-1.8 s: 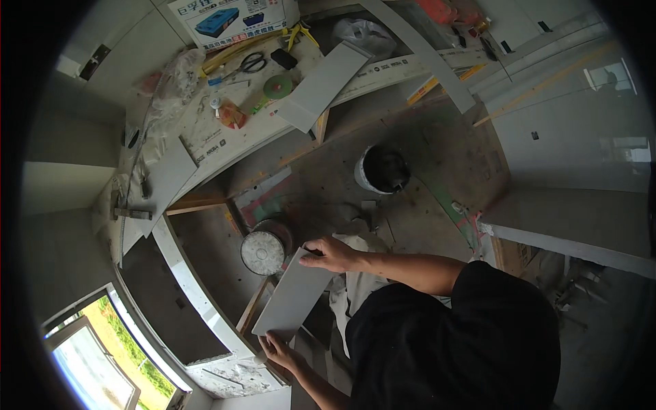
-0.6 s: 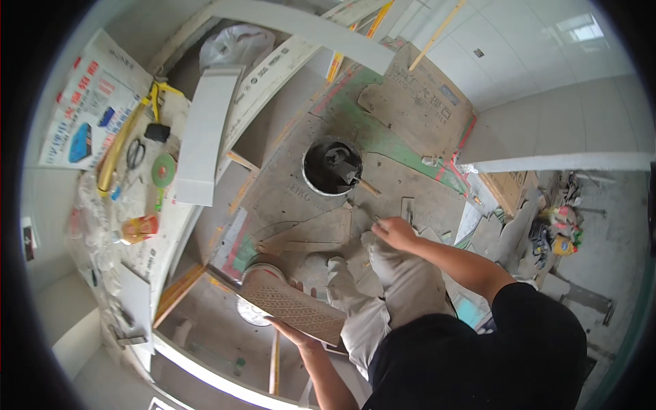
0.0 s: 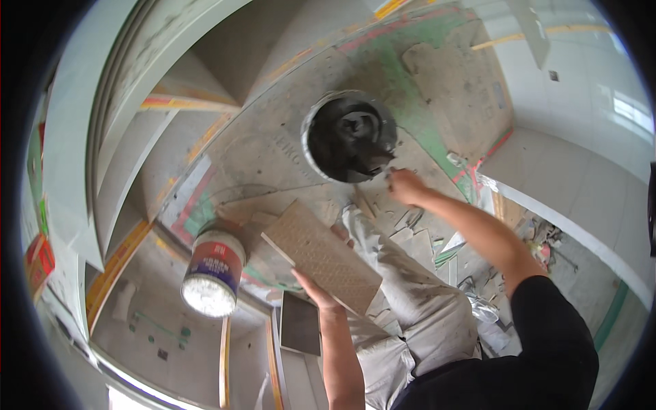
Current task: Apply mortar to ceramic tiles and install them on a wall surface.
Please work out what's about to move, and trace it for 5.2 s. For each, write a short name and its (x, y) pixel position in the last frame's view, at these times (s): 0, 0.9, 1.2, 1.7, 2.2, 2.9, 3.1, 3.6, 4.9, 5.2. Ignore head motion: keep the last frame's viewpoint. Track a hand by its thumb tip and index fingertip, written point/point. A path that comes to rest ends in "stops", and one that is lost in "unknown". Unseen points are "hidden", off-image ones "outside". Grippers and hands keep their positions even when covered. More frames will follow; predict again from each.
rectangular ceramic tile: (322, 257) (312, 234) (309, 226) (323, 202) (315, 238) (330, 240) (330, 264) outside outside outside
wooden-handled trowel: (379, 162) (362, 145) (364, 166) (367, 229) (366, 166) (375, 162) (405, 222) (591, 308) hidden hidden
right hand: (389, 189)/(391, 176) (349, 149)/(356, 160) (383, 182)/(379, 191) (371, 273)/(374, 265) (377, 191)/(384, 186) (387, 180)/(388, 198) (412, 240)/(418, 250) (498, 391)/(510, 373) unknown

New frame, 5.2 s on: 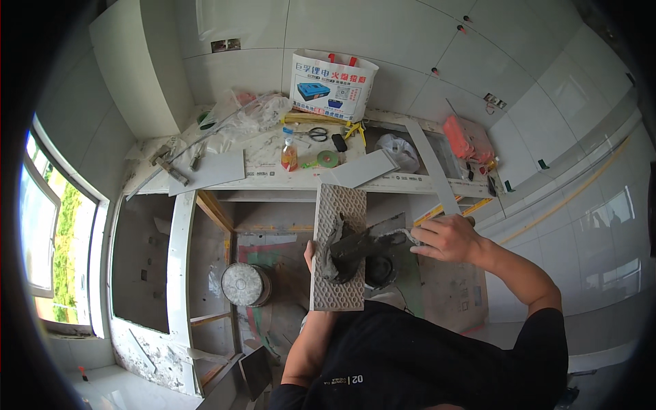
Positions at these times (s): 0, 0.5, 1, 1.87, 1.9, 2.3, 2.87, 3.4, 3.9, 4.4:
rectangular ceramic tile: (339, 248) (334, 250) (333, 252) (348, 270) (346, 271) (352, 265) (332, 240) (325, 228) (325, 231) (330, 234)
wooden-handled trowel: (377, 239) (374, 214) (370, 203) (360, 210) (364, 220) (352, 186) (316, 296) (364, 258) (360, 243) (353, 196)
left hand: (308, 241)/(339, 224) (303, 241)/(337, 219) (304, 246)/(338, 225) (329, 246)/(358, 234) (329, 245)/(357, 233) (338, 245)/(360, 237) (313, 235)/(335, 226) (296, 220)/(320, 196) (294, 226)/(316, 209) (299, 232)/(320, 214)
right hand: (416, 251)/(418, 235) (411, 219)/(415, 208) (405, 206)/(410, 212) (397, 206)/(404, 198) (400, 215)/(406, 208) (389, 205)/(397, 204) (357, 287)/(370, 300) (399, 261)/(398, 263) (393, 255)/(400, 247) (383, 222)/(388, 225)

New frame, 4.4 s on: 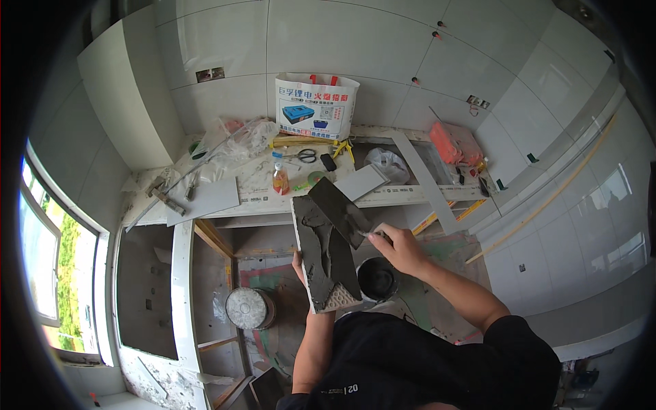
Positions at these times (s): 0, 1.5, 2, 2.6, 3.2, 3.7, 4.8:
rectangular ceramic tile: (325, 253) (319, 241) (324, 237) (348, 251) (322, 241) (316, 245) (330, 240)
wooden-handled trowel: (343, 214) (357, 274) (356, 297) (348, 208) (354, 254) (372, 285) (375, 197)
left hand: (295, 253)/(314, 234) (295, 232)/(314, 217) (300, 228)/(318, 216) (320, 237)/(346, 223) (297, 240)/(317, 220) (292, 242)/(306, 221) (303, 241)/(324, 220)
right hand: (374, 236)/(380, 239) (391, 274)/(395, 275) (393, 285)/(395, 288) (377, 217)/(386, 211) (382, 259)/(384, 268) (406, 287)/(409, 285) (394, 216)/(401, 219)

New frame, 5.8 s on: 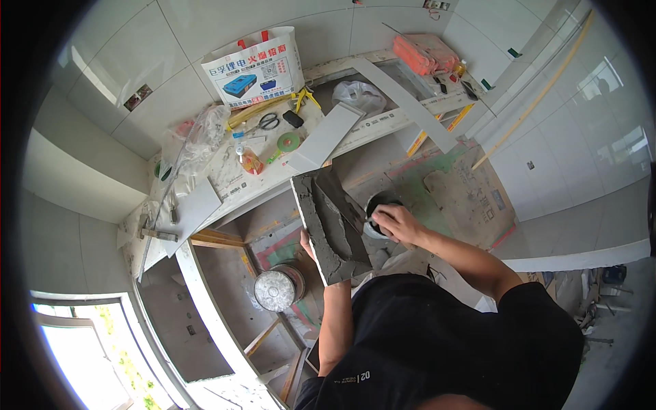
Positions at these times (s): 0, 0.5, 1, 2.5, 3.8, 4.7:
rectangular ceramic tile: (330, 224) (329, 236) (337, 254) (360, 229) (355, 222) (358, 240)
wooden-handled trowel: (346, 205) (424, 220) (397, 233) (398, 210) (401, 228) (402, 243)
left hand: (303, 231)/(317, 211) (298, 237)/(325, 210) (319, 250)/(330, 245) (344, 226)/(357, 219) (338, 220)/(349, 211) (340, 235)/(354, 229)
right hand: (376, 218)/(383, 226) (438, 239)/(444, 243) (405, 240)/(407, 242) (407, 223)/(411, 221) (393, 247)/(396, 247) (410, 256)/(411, 250)

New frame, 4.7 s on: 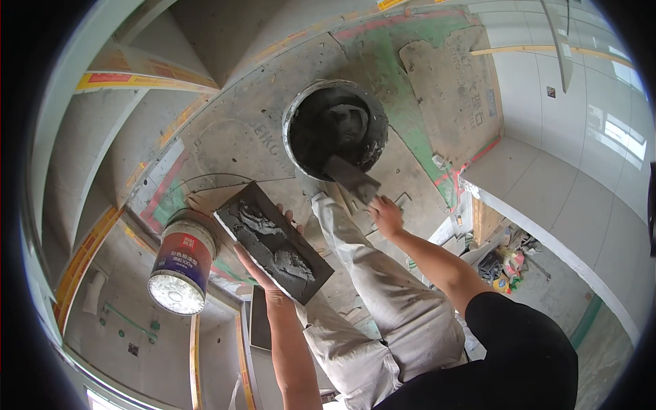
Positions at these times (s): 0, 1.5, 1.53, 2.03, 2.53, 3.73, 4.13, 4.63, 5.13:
rectangular ceramic tile: (274, 243) (270, 237) (270, 237) (276, 245) (298, 263) (252, 261) (242, 264) (258, 293) (244, 292)
wooden-handled trowel: (355, 182) (421, 232) (386, 243) (349, 211) (316, 247) (332, 290) (368, 249) (333, 310) (339, 203)
left hand: (231, 246)/(259, 209) (232, 242)/(256, 201) (233, 241)/(257, 199) (237, 245)/(267, 206) (265, 256)/(300, 234) (227, 270)/(232, 233) (215, 275)/(224, 229) (221, 310)/(257, 249) (215, 324)/(255, 247)
right hand: (370, 209)/(373, 199) (375, 294)/(377, 286) (362, 299)/(367, 291) (393, 257)/(395, 242) (367, 226)/(387, 232) (386, 311)/(391, 299) (408, 274)/(415, 271) (389, 297)/(393, 283) (399, 257)/(412, 257)

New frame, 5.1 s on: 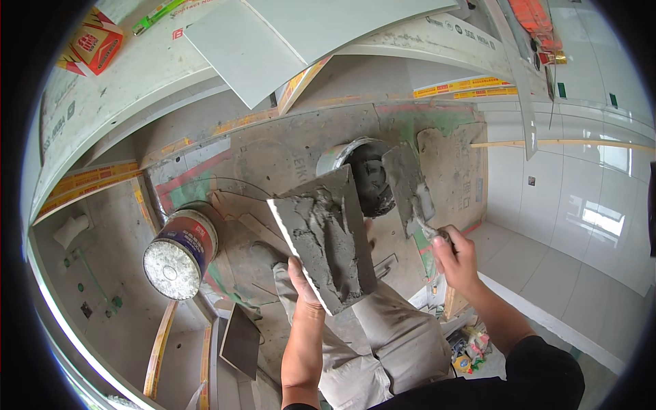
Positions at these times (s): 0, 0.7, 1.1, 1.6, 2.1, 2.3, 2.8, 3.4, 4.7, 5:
rectangular ceramic tile: (324, 239) (340, 268) (334, 272) (320, 276) (307, 270) (288, 292) outside hidden hidden hidden
wooden-handled trowel: (410, 193) (383, 200) (388, 210) (374, 231) (390, 200) (390, 207) (390, 207) hidden hidden hidden
left hand: (288, 259)/(339, 211) (316, 271)/(354, 255) (325, 277)/(334, 258) (312, 278)/(322, 264) (274, 270)/(304, 241) (257, 302)/(272, 267) outside unknown
right hand: (432, 240)/(437, 247) (406, 232)/(415, 234) (420, 236)/(430, 237) (420, 237)/(422, 247) (411, 225)/(409, 217) (391, 269)/(392, 259) outside/(246, 406) unknown

